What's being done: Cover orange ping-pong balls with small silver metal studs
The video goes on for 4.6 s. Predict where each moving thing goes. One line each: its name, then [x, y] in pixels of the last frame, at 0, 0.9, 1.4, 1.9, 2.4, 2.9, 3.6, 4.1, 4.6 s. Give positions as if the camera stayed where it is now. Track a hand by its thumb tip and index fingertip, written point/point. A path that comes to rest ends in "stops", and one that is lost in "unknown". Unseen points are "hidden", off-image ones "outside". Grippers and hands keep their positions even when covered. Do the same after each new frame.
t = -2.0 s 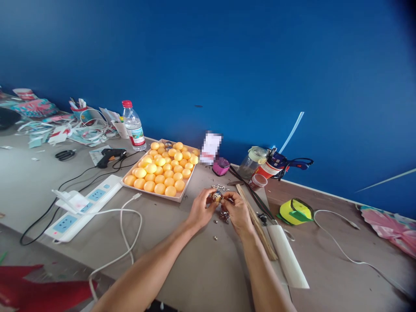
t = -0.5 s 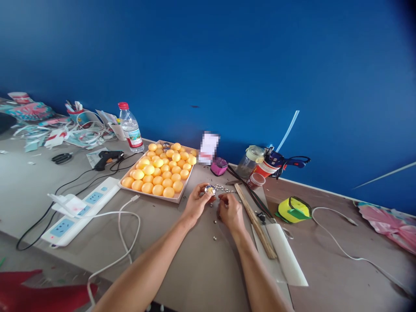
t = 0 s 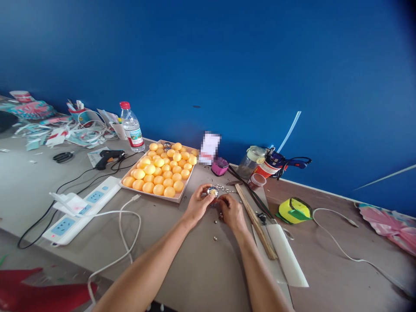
orange ping-pong ball partly covered with silver studs: [213, 192] [214, 194] [216, 197] [216, 198] [217, 200] [212, 192] [213, 193] [215, 195] [214, 197]
left hand: [215, 194]/[212, 187] [218, 197]/[215, 189] [220, 200]/[218, 190] [219, 202]/[219, 193] [217, 205]/[221, 196] [214, 197]/[213, 187] [216, 197]/[214, 187] [217, 199]/[217, 189] [217, 201]/[218, 190]
right hand: [221, 200]/[217, 201] [226, 196]/[224, 191] [223, 198]/[224, 198] [221, 200]/[224, 200] [220, 200]/[224, 203] [218, 205]/[214, 199] [224, 198]/[224, 198] [222, 197]/[224, 196] [220, 199]/[219, 200]

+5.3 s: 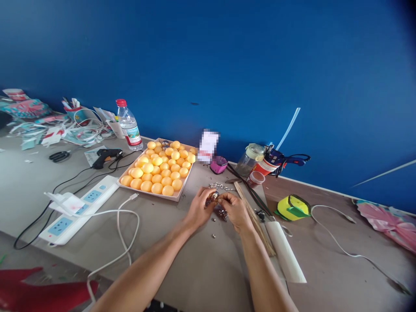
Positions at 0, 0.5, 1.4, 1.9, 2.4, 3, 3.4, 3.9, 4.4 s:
orange ping-pong ball partly covered with silver studs: [214, 197] [214, 198] [211, 190] [210, 190] [210, 188] [213, 192] [213, 194] [216, 196] [211, 190]
left hand: [215, 201]/[218, 191] [212, 201]/[217, 191] [212, 194]/[211, 184] [212, 194]/[210, 184] [213, 193]/[210, 182] [214, 198]/[215, 185] [213, 199]/[216, 186] [213, 202]/[218, 190] [214, 195]/[211, 184]
right hand: [218, 199]/[218, 201] [217, 198]/[220, 200] [218, 204]/[214, 198] [221, 201]/[219, 201] [222, 194]/[221, 193] [218, 197]/[218, 195] [218, 197]/[219, 199] [217, 198]/[221, 199] [226, 194]/[225, 195]

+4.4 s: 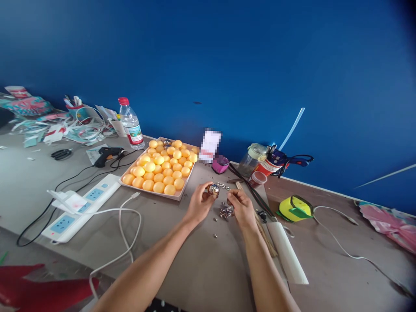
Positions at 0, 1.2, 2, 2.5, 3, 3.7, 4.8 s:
right hand: [228, 193]/[227, 195] [225, 194]/[226, 190] [221, 196]/[222, 197] [219, 197]/[221, 197] [219, 197]/[224, 198] [220, 204]/[216, 202] [228, 192]/[227, 192]

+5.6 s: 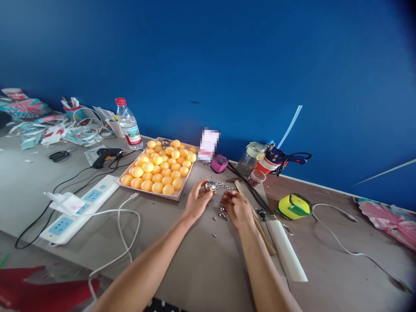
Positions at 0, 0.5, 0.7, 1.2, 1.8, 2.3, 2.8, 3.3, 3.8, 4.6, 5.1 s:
left hand: [213, 191]/[209, 181] [214, 192]/[210, 184] [216, 193]/[210, 184] [217, 195]/[212, 185] [217, 198]/[215, 186] [216, 199]/[216, 187] [217, 199]/[215, 187] [211, 190]/[207, 182] [212, 191]/[208, 182] [216, 197]/[214, 185] [215, 198]/[216, 187]
right hand: [228, 196]/[232, 193] [228, 191]/[228, 191] [226, 192]/[229, 194] [222, 194]/[223, 194] [220, 196]/[221, 197] [220, 196]/[224, 198] [220, 195]/[225, 198] [211, 207]/[208, 200] [217, 200]/[214, 200] [222, 194]/[223, 196] [220, 196]/[222, 197]

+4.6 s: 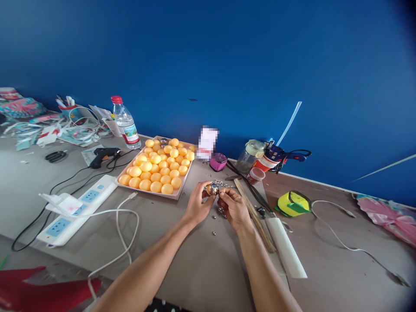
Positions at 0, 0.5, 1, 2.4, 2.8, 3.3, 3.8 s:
orange ping-pong ball partly covered with silver studs: [212, 190] [213, 192] [213, 192] [209, 186] [209, 185] [203, 182] [205, 183]
left hand: [215, 195]/[213, 184] [214, 197]/[215, 186] [214, 198]/[217, 186] [212, 191]/[208, 180] [211, 191]/[207, 179] [207, 186]/[202, 177] [208, 187]/[203, 177]
right hand: [221, 193]/[222, 194] [219, 194]/[221, 196] [220, 194]/[223, 196] [213, 203]/[209, 197] [205, 205]/[201, 203] [214, 200]/[211, 197] [212, 202]/[209, 202]

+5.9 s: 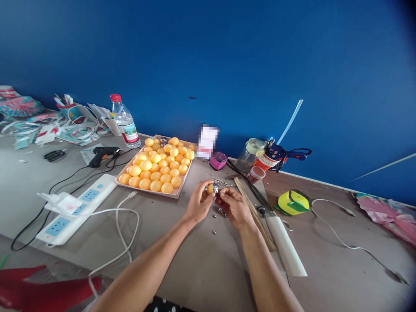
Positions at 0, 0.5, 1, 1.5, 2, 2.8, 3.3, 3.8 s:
left hand: [216, 194]/[215, 183] [216, 195]/[216, 184] [216, 197]/[217, 186] [218, 198]/[219, 188] [217, 195]/[217, 188] [207, 183]/[210, 181] [209, 186]/[210, 182] [205, 184]/[210, 177]

